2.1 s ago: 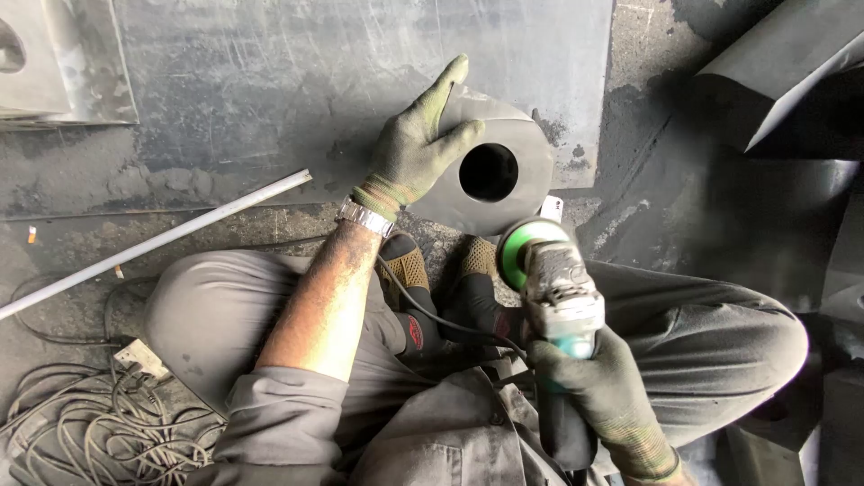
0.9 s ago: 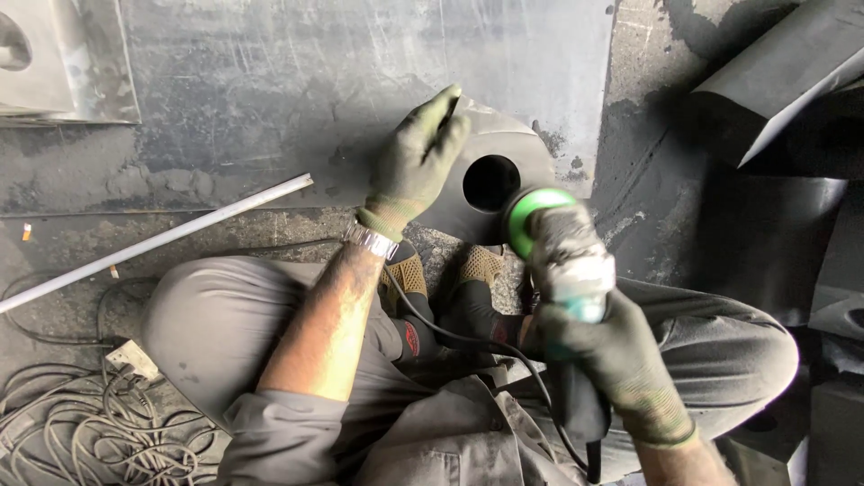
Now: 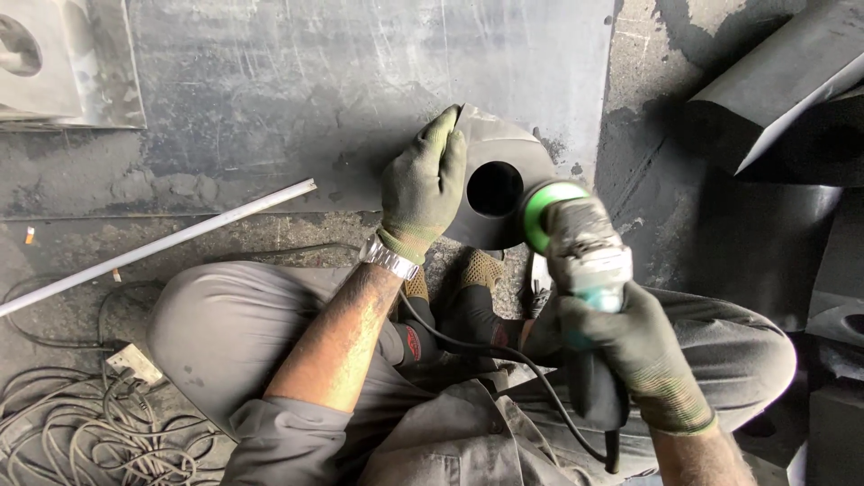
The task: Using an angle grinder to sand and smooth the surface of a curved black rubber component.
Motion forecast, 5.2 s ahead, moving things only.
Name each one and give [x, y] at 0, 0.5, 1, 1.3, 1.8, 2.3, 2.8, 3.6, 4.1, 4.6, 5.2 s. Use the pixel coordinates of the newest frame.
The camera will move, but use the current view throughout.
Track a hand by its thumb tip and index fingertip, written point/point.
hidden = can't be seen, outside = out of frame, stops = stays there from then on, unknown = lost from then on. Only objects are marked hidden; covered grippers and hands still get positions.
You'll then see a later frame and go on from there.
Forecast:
angle grinder with green disc: [590, 281] [626, 277] [552, 361] [523, 355] [525, 356] [517, 355] [522, 345] [540, 335] [550, 333] [652, 348] [622, 343]
curved black rubber block with hole: [493, 181] [487, 177] [489, 195] [490, 195] [489, 196] [489, 196] [493, 197] [492, 199] [491, 199] [498, 195] [497, 192]
left hand: [458, 134]/[453, 108] [484, 161]/[435, 97] [483, 167]/[514, 111] [486, 172]/[512, 112] [486, 172]/[511, 113] [485, 172]/[510, 115] [497, 139]/[504, 124] [490, 121]/[500, 126] [486, 120]/[495, 130] [457, 96]/[480, 100] [473, 189]/[414, 131]
right hand: [569, 313]/[579, 281] [605, 306]/[601, 292] [528, 395]/[535, 352] [499, 388]/[504, 342] [505, 400]/[500, 335] [493, 394]/[496, 341] [500, 383]/[503, 329] [518, 370]/[518, 326] [528, 364]/[533, 324] [638, 365]/[626, 337] [606, 360]/[597, 352]

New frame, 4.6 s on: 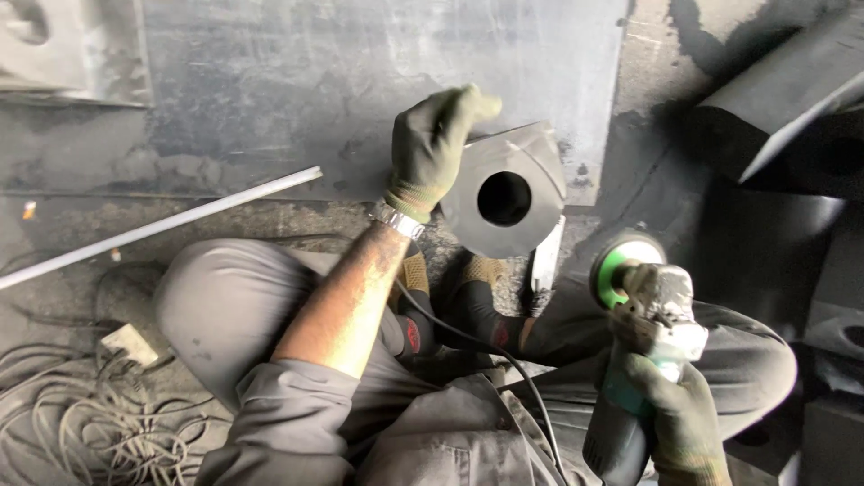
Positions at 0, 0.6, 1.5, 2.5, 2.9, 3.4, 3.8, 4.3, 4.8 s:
angle grinder with green disc: [651, 348] [621, 343] [586, 259] [604, 311] [560, 318] [556, 320] [550, 324] [555, 321] [524, 317]
curved black rubber block with hole: [502, 192] [500, 189] [496, 210] [483, 198] stops
left hand: [465, 93]/[487, 99] [477, 187]/[420, 129] [495, 159]/[505, 130] [491, 144]/[488, 119] [497, 145]/[493, 120] [496, 145]/[494, 120] [493, 144]/[491, 120] [495, 142]/[493, 117] [483, 135]/[492, 121]
right hand: [637, 364]/[624, 338] [604, 360]/[596, 352] [559, 278]/[559, 266] [588, 331]/[588, 320] [542, 344]/[546, 320] [537, 350]/[542, 319] [531, 356]/[535, 322] [535, 350]/[540, 320] [509, 355]/[510, 307]

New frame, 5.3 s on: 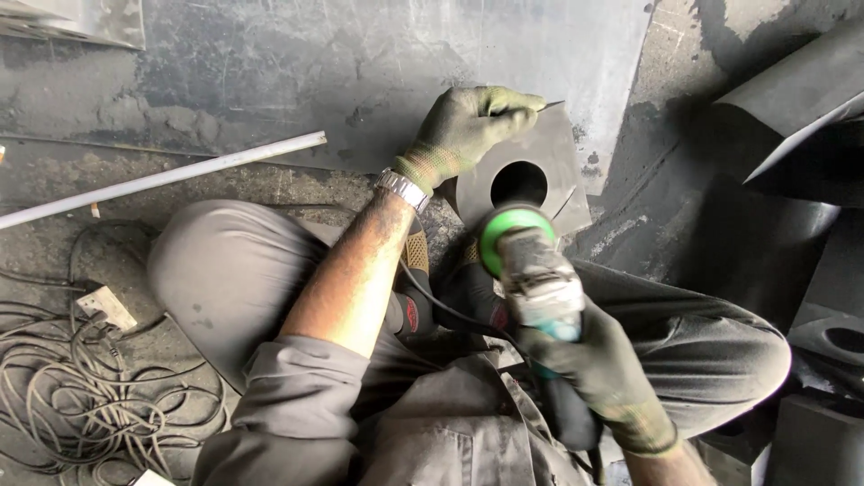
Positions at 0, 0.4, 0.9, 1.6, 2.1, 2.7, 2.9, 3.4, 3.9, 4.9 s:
angle grinder with green disc: [548, 306] [580, 311] [545, 279] [609, 335] [596, 311] [581, 307] [586, 306] [573, 304] [553, 304] [547, 295]
curved black rubber block with hole: [517, 180] [518, 180] [512, 168] [535, 161] [518, 173] stops
left hand: [523, 116]/[538, 104] [521, 117]/[536, 107] outside [513, 153]/[503, 92] [583, 403]/[578, 380] [571, 398]/[564, 384] [570, 400]/[568, 385] [552, 402]/[561, 393] [547, 402]/[550, 395] [542, 392]/[548, 390]
right hand: [531, 346]/[533, 296] [558, 345]/[564, 313] [529, 318]/[530, 281] [615, 380]/[598, 343] [593, 345]/[582, 302] [575, 344]/[568, 304] [585, 342]/[578, 306] [574, 342]/[568, 312] [556, 346]/[550, 304] [542, 342]/[538, 299]

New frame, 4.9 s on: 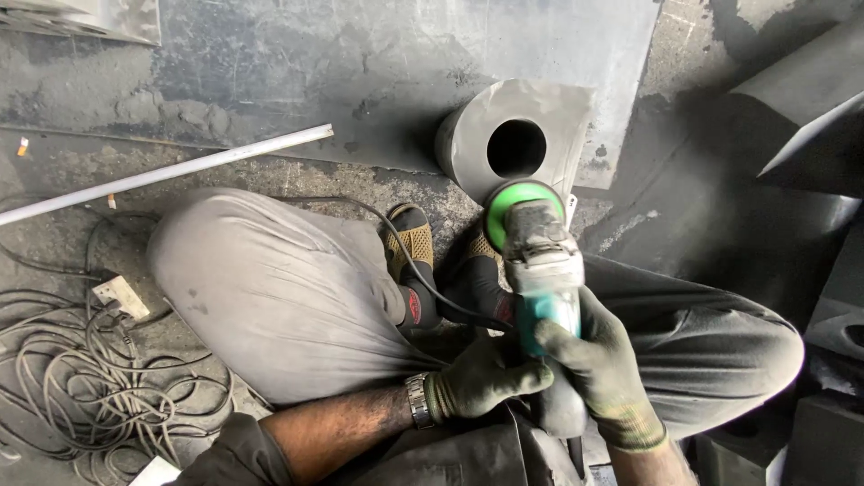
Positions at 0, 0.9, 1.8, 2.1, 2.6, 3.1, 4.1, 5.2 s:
angle grinder with green disc: [545, 286] [580, 290] [589, 337] [618, 329] [602, 320] [624, 303] [625, 312] [594, 297]
left hand: [540, 385]/[546, 384] [559, 381]/[559, 371] [566, 420]/[568, 388] [602, 426]/[600, 410] [608, 411]/[628, 413] [643, 400]/[639, 395] [627, 408]/[623, 415] [604, 390]/[591, 388]
right hand: [540, 333]/[536, 291] [570, 328]/[565, 295] [579, 378]/[581, 342] [603, 359]/[598, 334] [585, 359]/[582, 305] [616, 340]/[608, 299] [615, 355]/[609, 315] [587, 326]/[587, 299]

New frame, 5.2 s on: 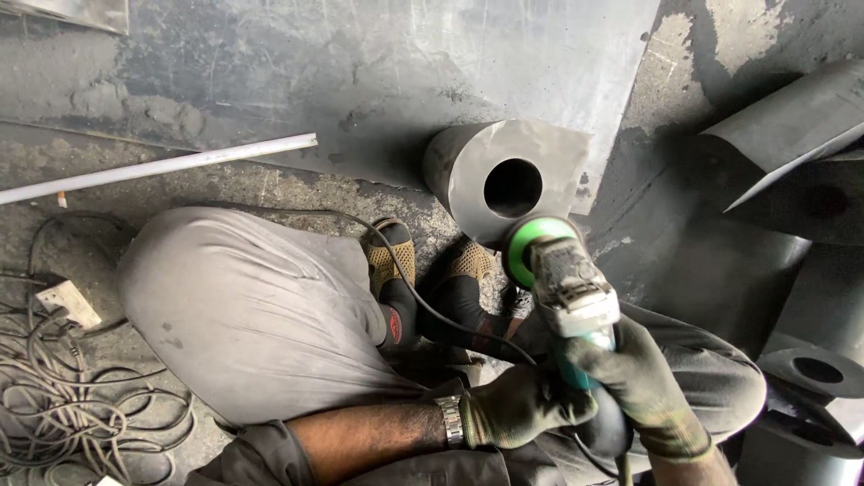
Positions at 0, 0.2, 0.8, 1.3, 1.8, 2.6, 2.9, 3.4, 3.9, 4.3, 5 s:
angle grinder with green disc: [583, 320] [594, 297] [604, 267] [603, 294] [577, 320] [550, 272] [549, 276] [611, 337] [579, 322] [600, 317] [557, 301]
left hand: [592, 414]/[576, 410] [597, 390]/[593, 381] [609, 369]/[608, 357] [618, 375]/[609, 336] [567, 403]/[574, 394] [547, 350]/[548, 333] [518, 323]/[528, 317] [582, 420]/[597, 396] [552, 380]/[564, 371] [575, 394]/[585, 376] [562, 374]/[567, 364]
right hand: [577, 350]/[574, 320] [585, 337]/[581, 302] [600, 297]/[589, 275] [591, 319]/[582, 293] [567, 351]/[563, 318] [544, 310]/[541, 275] [540, 325]/[530, 283] [602, 377]/[602, 334] [565, 346]/[559, 317] [609, 344]/[590, 323] [539, 328]/[536, 304]

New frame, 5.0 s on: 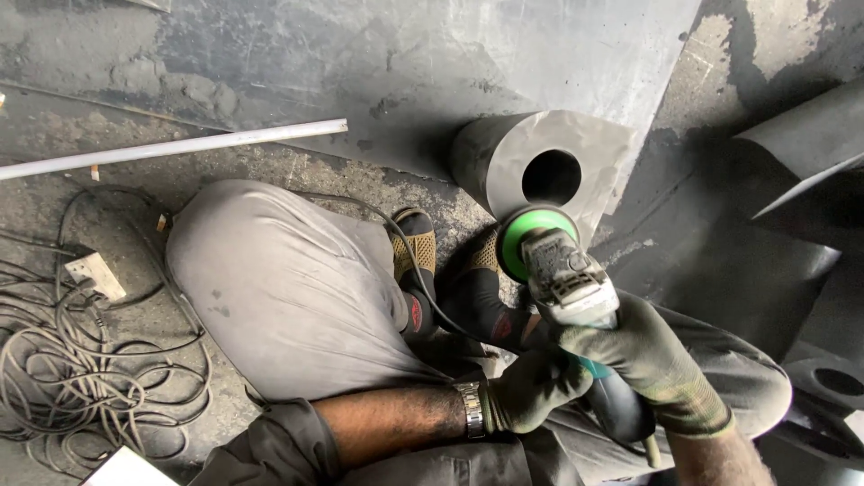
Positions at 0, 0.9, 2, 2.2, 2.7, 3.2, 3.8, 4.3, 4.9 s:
angle grinder with green disc: [583, 312] [621, 333] [625, 338] [611, 323] [612, 326] [620, 343] [627, 398] [598, 338] [593, 334]
left hand: [580, 386]/[585, 376] [597, 395]/[612, 391] [591, 387]/[606, 378] [588, 396]/[599, 387] [577, 398]/[596, 387] [576, 411]/[593, 401] [599, 474]/[570, 449] [534, 127]/[516, 109] [525, 132]/[538, 100]
right hand: [567, 337]/[563, 313] [613, 357]/[600, 332] [619, 361]/[606, 328] [607, 353]/[597, 322] [610, 358]/[597, 326] [610, 368]/[599, 337] [622, 433]/[608, 402] [587, 353]/[577, 336] [586, 361]/[576, 336]

